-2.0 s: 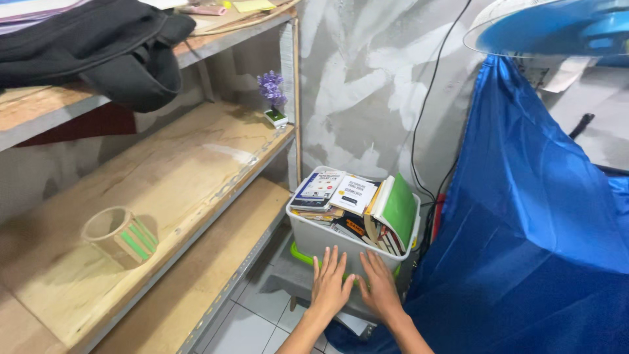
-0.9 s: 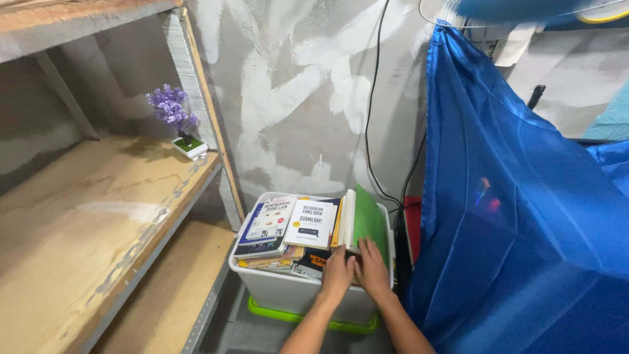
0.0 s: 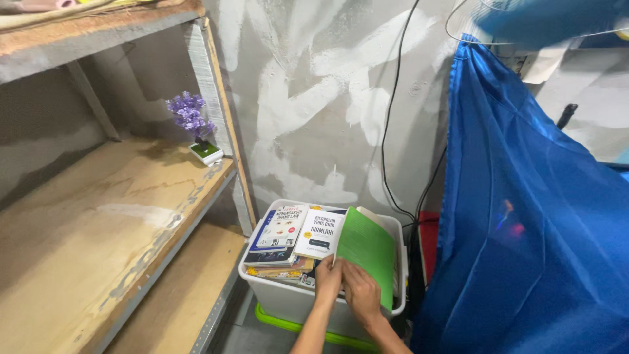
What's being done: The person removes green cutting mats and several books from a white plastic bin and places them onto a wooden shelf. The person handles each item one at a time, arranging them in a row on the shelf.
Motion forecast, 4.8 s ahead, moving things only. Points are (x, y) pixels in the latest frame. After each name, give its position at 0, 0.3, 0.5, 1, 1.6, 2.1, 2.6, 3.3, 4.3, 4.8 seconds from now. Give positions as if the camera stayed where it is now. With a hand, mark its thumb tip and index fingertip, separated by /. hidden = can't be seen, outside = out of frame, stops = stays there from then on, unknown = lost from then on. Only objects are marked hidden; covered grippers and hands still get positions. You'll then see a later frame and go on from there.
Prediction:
green Explore textbook: (367, 254) (352, 260) (347, 264) (322, 260) (278, 301) outside outside outside outside outside
left hand: (340, 258)/(340, 254) (320, 269)/(323, 261) (317, 279)/(318, 270) (324, 316)/(339, 309) outside/(255, 341) outside outside outside outside outside
right hand: (347, 278)/(344, 264) (333, 299)/(331, 275) (334, 304)/(323, 278) (332, 302)/(338, 270) (314, 344)/(315, 317) outside outside outside outside outside

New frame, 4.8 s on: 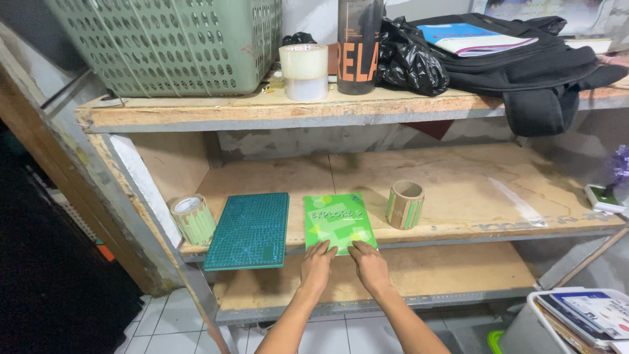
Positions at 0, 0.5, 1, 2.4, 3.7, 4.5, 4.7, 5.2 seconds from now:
left hand: (324, 264)/(335, 248) (345, 266)/(344, 249) (400, 294)/(398, 271) outside outside outside outside outside
right hand: (357, 257)/(351, 248) (362, 264)/(363, 246) (416, 303)/(427, 282) outside outside outside outside outside

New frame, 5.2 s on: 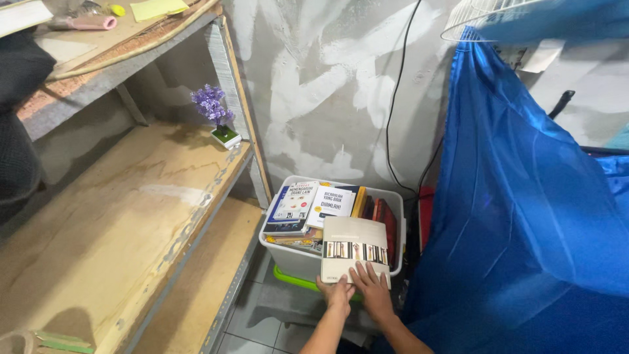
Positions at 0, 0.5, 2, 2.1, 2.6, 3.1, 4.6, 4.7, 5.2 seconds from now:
beige textbook with picture strip: (355, 251) (355, 254) outside outside outside outside outside outside outside
left hand: (346, 277)/(320, 275) (344, 279)/(320, 272) outside outside outside outside outside outside outside
right hand: (364, 289)/(351, 268) (364, 280)/(381, 273) outside outside outside outside outside outside outside

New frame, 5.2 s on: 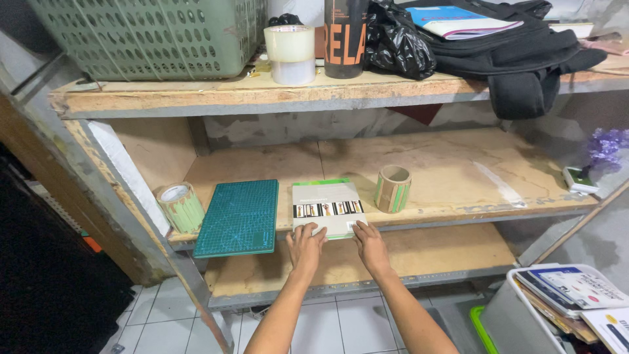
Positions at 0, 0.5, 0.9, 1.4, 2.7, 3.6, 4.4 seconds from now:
white 'Bicaralah Yang Baik' book: (611, 329) (611, 329) (611, 329) (611, 329) (611, 329) (625, 331) (617, 331)
left hand: (325, 240)/(325, 229) (325, 240)/(325, 231) (352, 252)/(350, 234) (445, 300)/(447, 276) outside (561, 322)/(569, 307) (578, 327)/(576, 311)
right hand: (355, 239)/(355, 227) (357, 238)/(355, 227) (370, 255)/(377, 236) (459, 311)/(478, 294) outside (581, 332)/(598, 320) (581, 339)/(587, 328)

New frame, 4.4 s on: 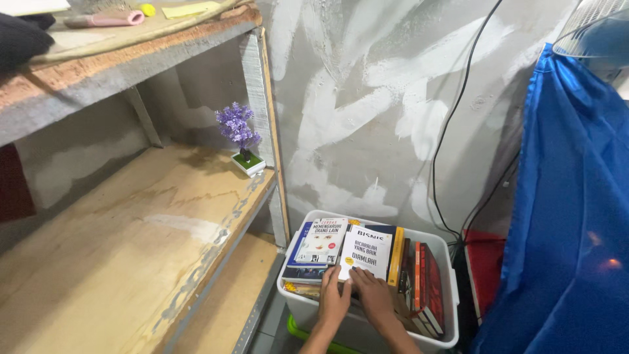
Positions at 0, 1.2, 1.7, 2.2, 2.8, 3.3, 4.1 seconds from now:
white 'Bicaralah Yang Baik' book: (365, 258) (292, 326) outside outside (92, 351) stops
left hand: (348, 281)/(338, 266) outside outside outside outside outside outside
right hand: (357, 286)/(352, 271) outside/(330, 330) outside/(242, 348) outside/(171, 328) (129, 353)/(132, 323) outside/(125, 344) outside

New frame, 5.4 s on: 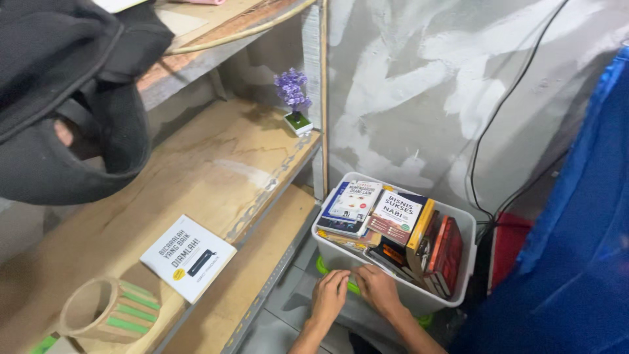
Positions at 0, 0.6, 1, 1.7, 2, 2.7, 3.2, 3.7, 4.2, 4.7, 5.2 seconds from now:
white 'Cerdas Memengaruhi Orang Lain' book: (355, 201) (355, 201) (356, 200) (354, 203) (352, 211) (353, 233) (343, 239) (315, 232) (241, 260) (202, 282) (185, 272)
left hand: (345, 279)/(348, 272) (355, 241)/(349, 225) (353, 235)/(350, 213) (353, 236)/(350, 219) (352, 240)/(351, 227) (355, 257)/(345, 246) (339, 264)/(335, 256) (317, 272)/(311, 263) (254, 306)/(244, 297) (224, 322)/(216, 316) (213, 305)/(208, 299)
right hand: (357, 277)/(355, 271) (365, 238)/(367, 233) (360, 228)/(355, 211) (361, 231)/(355, 217) (364, 238)/(359, 225) (366, 254)/(371, 248) (361, 255)/(368, 244) (347, 260)/(344, 244) (284, 276)/(276, 260) (248, 287)/(239, 277) (238, 278)/(225, 277)

